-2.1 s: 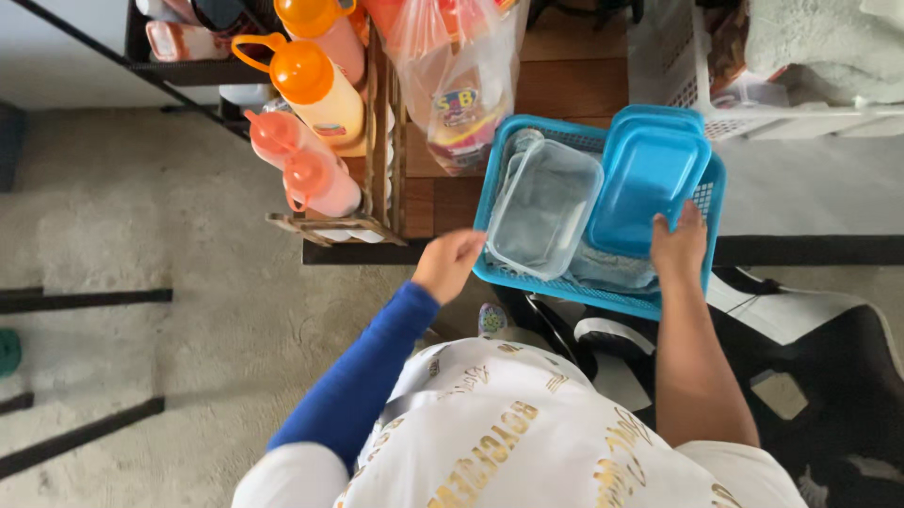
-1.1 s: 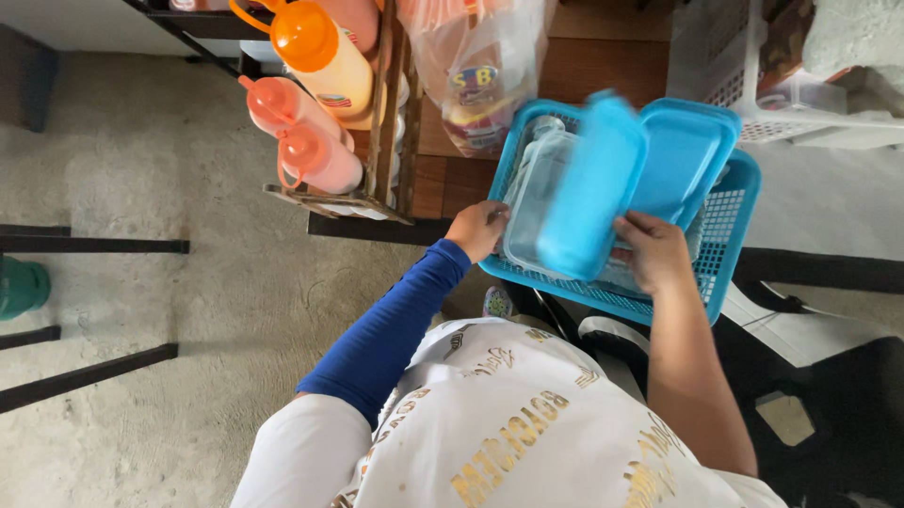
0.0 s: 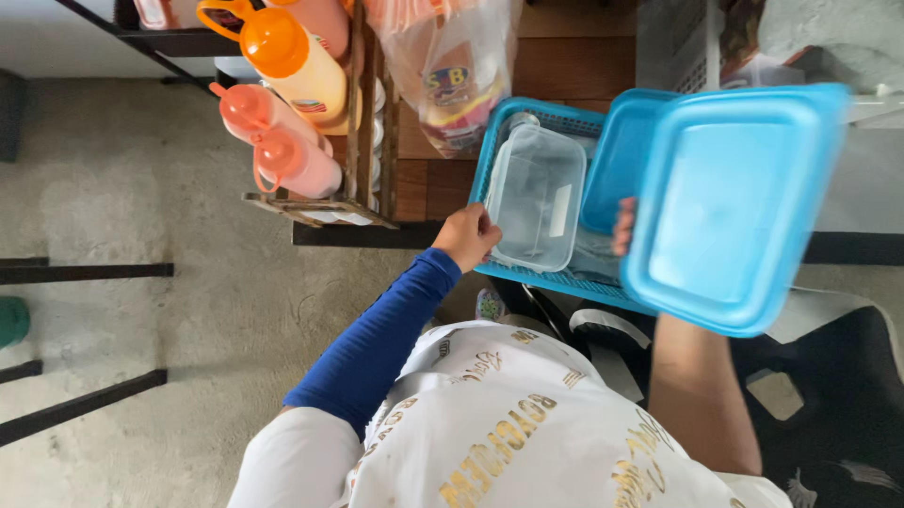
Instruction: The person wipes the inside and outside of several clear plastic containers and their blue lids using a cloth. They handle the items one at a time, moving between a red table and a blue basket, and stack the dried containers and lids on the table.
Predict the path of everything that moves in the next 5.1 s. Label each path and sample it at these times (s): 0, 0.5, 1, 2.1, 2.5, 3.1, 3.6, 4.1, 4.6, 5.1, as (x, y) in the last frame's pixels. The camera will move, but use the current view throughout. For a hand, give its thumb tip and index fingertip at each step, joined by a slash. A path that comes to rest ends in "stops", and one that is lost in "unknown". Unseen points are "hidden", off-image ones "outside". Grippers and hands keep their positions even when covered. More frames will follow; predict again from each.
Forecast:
clear plastic container: (537, 199) (540, 201) (431, 203) (328, 403) (212, 496) outside outside outside outside outside
blue rectangular lid: (732, 206) (823, 242) (545, 201) (570, 248) hidden hidden hidden hidden hidden hidden
left hand: (496, 231)/(485, 226) (510, 230)/(494, 224) (376, 280)/(365, 296) (310, 423)/(296, 436) (246, 484)/(240, 499) outside outside outside outside/(9, 287) (57, 287)/(83, 296)
right hand: (715, 202)/(643, 201) (788, 201)/(746, 176) (584, 219)/(591, 222) (601, 246)/(616, 234) (503, 312)/(495, 314) (234, 409)/(235, 389) (96, 335)/(100, 316) (57, 282)/(66, 265) (162, 256)/(181, 236) (194, 285)/(219, 267)

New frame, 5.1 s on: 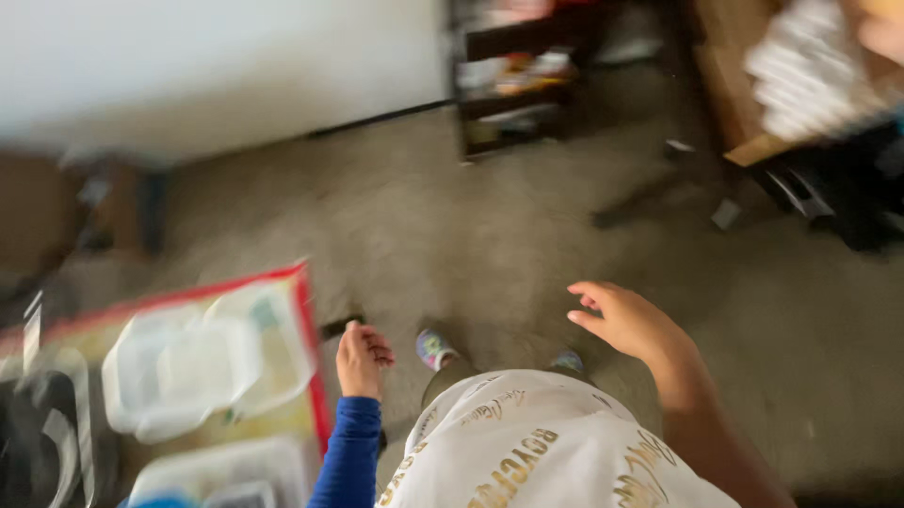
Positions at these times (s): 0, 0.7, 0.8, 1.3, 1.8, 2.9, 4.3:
blue rectangular lid: hidden (845, 8) (845, 8) (845, 8) (815, 21) outside outside
light blue and white cloth: hidden hidden hidden (730, 109) (730, 109) (730, 109) outside
left hand: (352, 325)/(372, 332) (574, 267)/(569, 262) (580, 246)/(574, 248) (660, 129)/(655, 130) (776, 66)/(768, 65) outside (888, 78)/(869, 38)
right hand: (573, 315)/(575, 291) (704, 303)/(706, 286) (704, 275)/(706, 258) (730, 133)/(737, 122) (775, 77)/(795, 66) outside outside

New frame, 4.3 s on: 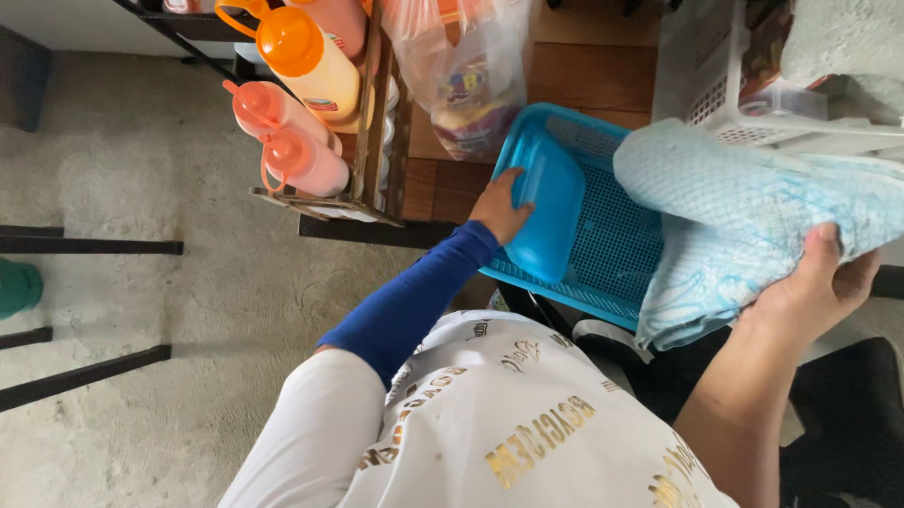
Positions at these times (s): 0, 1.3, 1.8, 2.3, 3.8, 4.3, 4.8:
blue rectangular lid: (544, 205) (527, 220) (557, 191) (571, 106) (672, 187) (383, 245) (161, 464)
light blue and white cloth: (742, 226) (587, 186) (636, 202) (595, 237) (685, 208) (509, 209) (369, 324)
left hand: (532, 207)/(516, 161) (531, 216)/(546, 167) (538, 186)/(524, 190) (501, 112)/(519, 115) (496, 229)/(526, 204) (427, 312)/(433, 283) (279, 427)/(283, 408)
right hand: (810, 228)/(846, 201) (594, 149)/(618, 102) (652, 140)/(653, 125) (624, 201)/(631, 178) (629, 198)/(652, 135) (450, 285)/(439, 227) (306, 402)/(266, 360)

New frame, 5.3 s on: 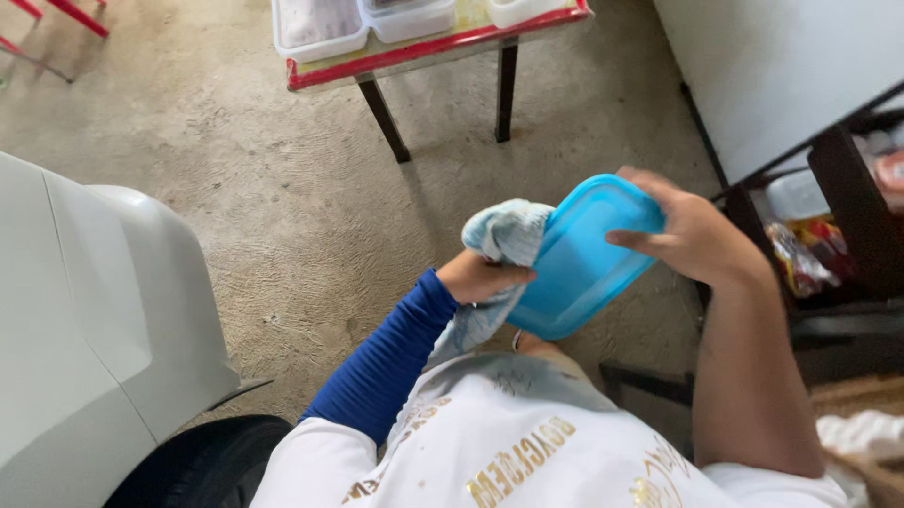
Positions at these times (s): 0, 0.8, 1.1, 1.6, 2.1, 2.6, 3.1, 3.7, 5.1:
blue rectangular lid: (582, 258) outside (619, 81) outside outside outside outside outside outside
right hand: (630, 234)/(640, 188) (772, 87)/(776, 62) (661, 101)/(649, 76) outside outside outside outside outside outside

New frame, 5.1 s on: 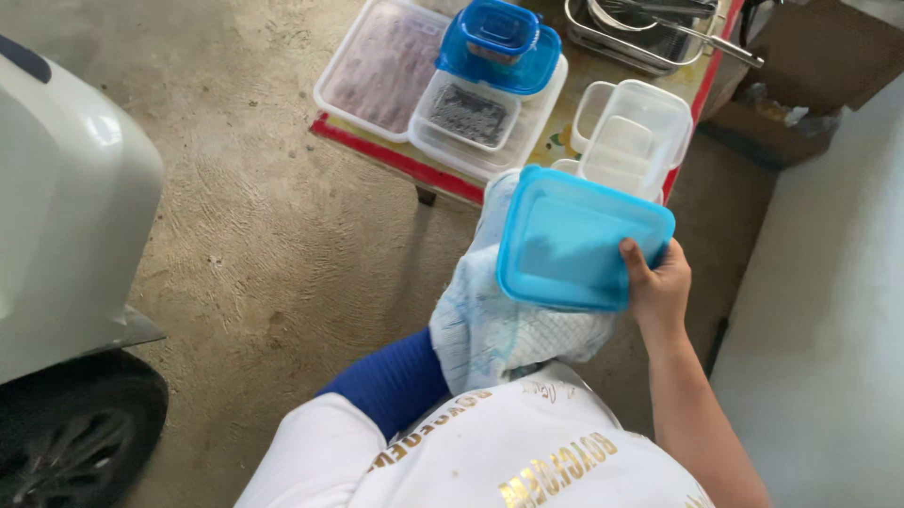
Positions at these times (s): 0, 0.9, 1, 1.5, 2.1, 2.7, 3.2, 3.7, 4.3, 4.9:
blue rectangular lid: (583, 241) (599, 141) (596, 143) (763, 149) stops
light blue and white cloth: hidden hidden hidden (494, 285) outside outside outside outside outside outside
right hand: (629, 241)/(637, 236) (631, 204)/(616, 192) (629, 215)/(612, 193) (630, 275)/(634, 254) outside outside outside outside outside outside

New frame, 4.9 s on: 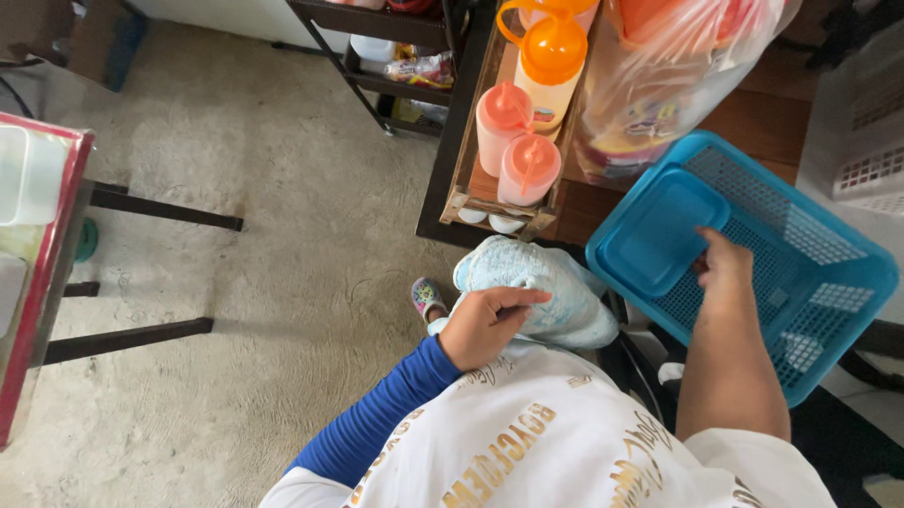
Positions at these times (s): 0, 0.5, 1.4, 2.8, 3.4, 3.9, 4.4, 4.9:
blue rectangular lid: (667, 231) (628, 283) hidden outside outside outside outside outside
blue rectangular lid: (621, 243) hidden hidden (98, 288) (116, 336) (118, 331) (107, 311) (43, 233)
light blue and white cloth: (537, 292) (500, 315) (278, 318) outside outside outside outside outside
left hand: (526, 313)/(546, 298) (515, 332)/(537, 313) (255, 307)/(262, 294) outside outside outside outside outside
right hand: (698, 224)/(704, 232) (693, 235)/(700, 233) (490, 150)/(501, 126) outside outside outside outside (50, 251)/(62, 251)

